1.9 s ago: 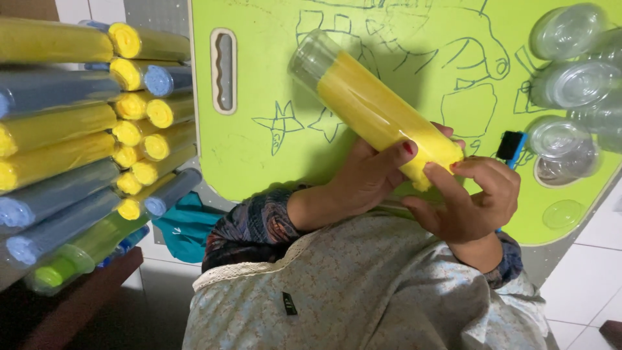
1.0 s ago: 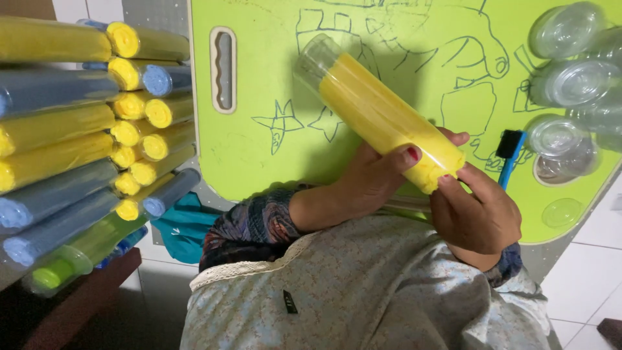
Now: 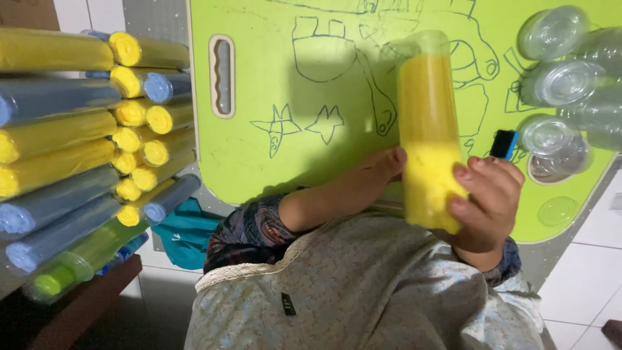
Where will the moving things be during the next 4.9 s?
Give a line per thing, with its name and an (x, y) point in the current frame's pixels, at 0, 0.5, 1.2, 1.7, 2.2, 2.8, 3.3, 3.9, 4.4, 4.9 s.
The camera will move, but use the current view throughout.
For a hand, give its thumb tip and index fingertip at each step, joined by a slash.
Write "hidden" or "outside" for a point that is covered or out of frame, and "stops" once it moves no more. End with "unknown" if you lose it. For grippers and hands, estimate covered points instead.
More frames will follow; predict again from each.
clear plastic tube with rolled yellow cloth: (429, 134) (412, 165) (405, 169) (435, 143) (412, 188) (417, 191) (422, 198) (416, 201) (421, 206) (429, 229)
left hand: (402, 153)/(440, 163) (431, 169)/(444, 164) (430, 184)/(422, 155) (431, 189)/(452, 150) (449, 228)/(452, 199) (449, 226)/(456, 188) (447, 255)/(477, 203) (462, 254)/(468, 217) (456, 256)/(467, 212) (429, 279)/(453, 221)
right hand: (450, 196)/(449, 197) (407, 227)/(489, 200) (437, 256)/(445, 215) (430, 207)/(461, 208) (474, 242)/(485, 226) (430, 236)/(442, 224) (464, 231)/(476, 229) (448, 246)/(470, 246) (486, 250)/(499, 235) (427, 279)/(429, 245)

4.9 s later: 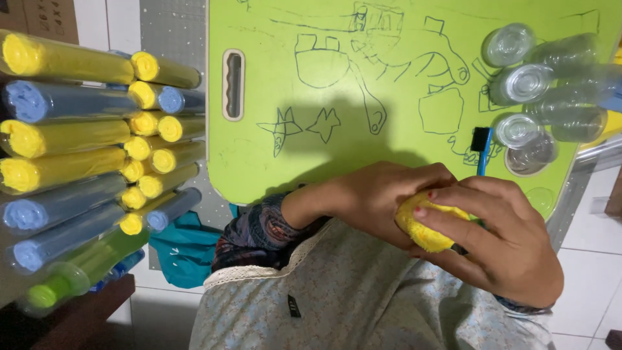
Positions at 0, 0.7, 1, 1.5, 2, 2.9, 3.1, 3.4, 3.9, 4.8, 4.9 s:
clear plastic tube with rolled yellow cloth: (420, 204) (424, 203) (421, 182) (432, 170) (436, 169) (421, 191) (420, 191) (419, 191) (407, 169) (394, 159) (397, 159)
left hand: (424, 252)/(440, 198) (437, 248)/(450, 200) (444, 232)/(455, 168) (420, 182)/(448, 143) (428, 207)/(450, 146) (446, 218)/(445, 178) (444, 213)/(444, 180) (442, 228)/(448, 174) (433, 203)/(427, 163) (431, 162)/(433, 170) (429, 161)/(436, 172)
right hand: (421, 248)/(421, 214) (429, 235)/(420, 217) (440, 231)/(453, 209) (455, 190)/(476, 172) (454, 188)/(489, 166) (440, 208)/(431, 201) (441, 208)/(428, 203) (432, 215)/(422, 200) (459, 225)/(473, 207) (438, 196)/(442, 193) (439, 207)/(449, 200)

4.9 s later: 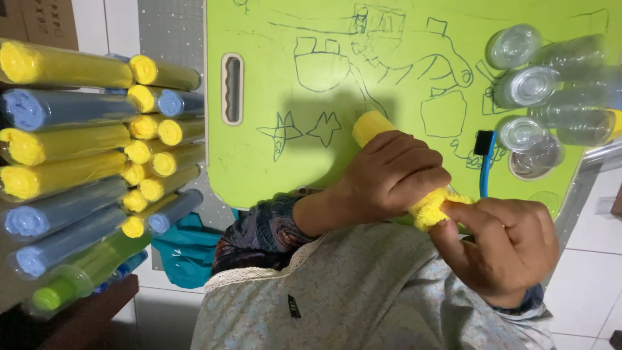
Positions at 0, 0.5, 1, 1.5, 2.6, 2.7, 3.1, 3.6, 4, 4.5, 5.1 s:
clear plastic tube with rolled yellow cloth: (400, 163) (404, 167) (398, 161) (398, 153) (394, 167) (394, 166) (392, 167) (406, 177) (403, 176) stops
left hand: (434, 166)/(441, 177) (426, 179)/(436, 169) (431, 174)/(436, 174) (434, 180)/(435, 165) (437, 183)/(436, 161) (435, 182)/(435, 161) (428, 172)/(435, 170) (437, 215)/(437, 159) (434, 212)/(434, 164) (435, 211)/(432, 159) (434, 210)/(430, 160)
right hand: (443, 212)/(454, 204) (456, 213)/(487, 203) (443, 213)/(446, 201) (427, 207)/(441, 200) (431, 212)/(433, 202) (438, 204)/(433, 201) (428, 198)/(425, 203) (470, 248)/(468, 208) (427, 256)/(436, 180) (418, 241)/(426, 170) (405, 261)/(409, 199)

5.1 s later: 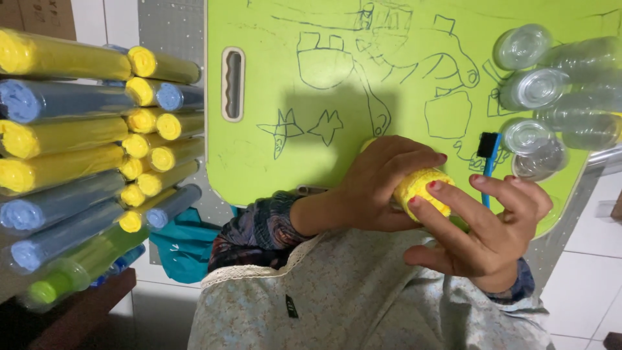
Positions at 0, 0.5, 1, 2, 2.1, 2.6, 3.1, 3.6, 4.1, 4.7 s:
clear plastic tube with rolled yellow cloth: (404, 176) (404, 179) (404, 179) (412, 180) (415, 179) (418, 182) (414, 180) (422, 180) (422, 187) (419, 191)
left hand: (439, 213)/(437, 162) (436, 217)/(441, 166) (435, 209)/(435, 164) (437, 221)/(444, 163) (429, 212)/(447, 164) (438, 213)/(448, 163) (435, 210)/(435, 162) (429, 211)/(445, 158) (439, 208)/(449, 167) (442, 223)/(438, 172)
right hand: (408, 264)/(414, 202) (420, 273)/(426, 200) (406, 259)/(410, 190) (430, 260)/(439, 207) (430, 258)/(443, 206) (416, 265)/(426, 206) (406, 245)/(414, 196) (429, 256)/(438, 206) (406, 253)/(414, 200) (427, 274)/(447, 214)

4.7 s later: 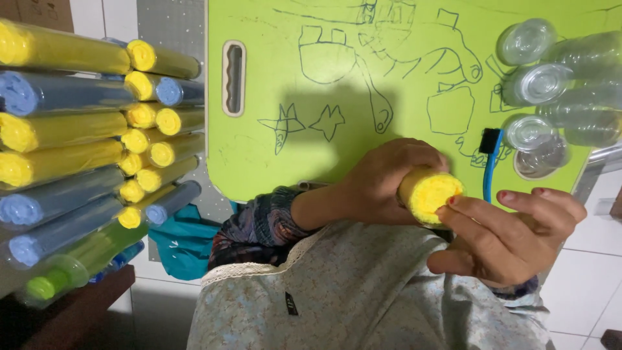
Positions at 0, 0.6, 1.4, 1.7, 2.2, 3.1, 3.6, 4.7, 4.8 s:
clear plastic tube with rolled yellow cloth: (420, 187) (405, 184) (406, 192) (401, 182) (404, 180) (418, 176) (424, 196) (410, 182) (410, 184)
left hand: (443, 219)/(440, 168) (440, 223)/(447, 182) (443, 209)/(444, 191) (432, 207)/(432, 171) (432, 196)/(428, 167) (446, 219)/(457, 167) (440, 230)/(440, 173) (439, 204)/(436, 167) (438, 206)/(438, 169)
right hand: (429, 270)/(448, 209) (443, 210)/(450, 206) (451, 225)/(462, 218) (460, 247)/(467, 229) (410, 252)/(430, 237) (435, 245)/(454, 204) (424, 230)/(480, 196) (424, 252)/(454, 190) (414, 265)/(444, 198)

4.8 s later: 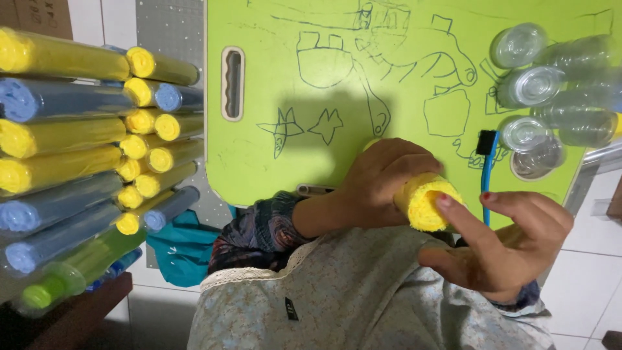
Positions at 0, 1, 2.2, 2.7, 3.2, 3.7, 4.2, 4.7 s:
clear plastic tube with rolled yellow cloth: (410, 185) (413, 180) (407, 184) (412, 183) (409, 185) (410, 171) (399, 149) (401, 157)
left hand: (439, 207)/(438, 170) (442, 215)/(423, 168) (428, 193)/(425, 172) (439, 209)/(428, 162) (437, 201)/(425, 166) (424, 183)/(406, 143) (426, 172)/(405, 126) (417, 178)/(388, 136)
right hand: (416, 265)/(444, 198) (437, 248)/(462, 193) (384, 245)/(404, 195) (436, 264)/(449, 199) (388, 252)/(415, 188) (374, 237)/(399, 184) (394, 234)/(409, 182) (415, 205)/(458, 201)

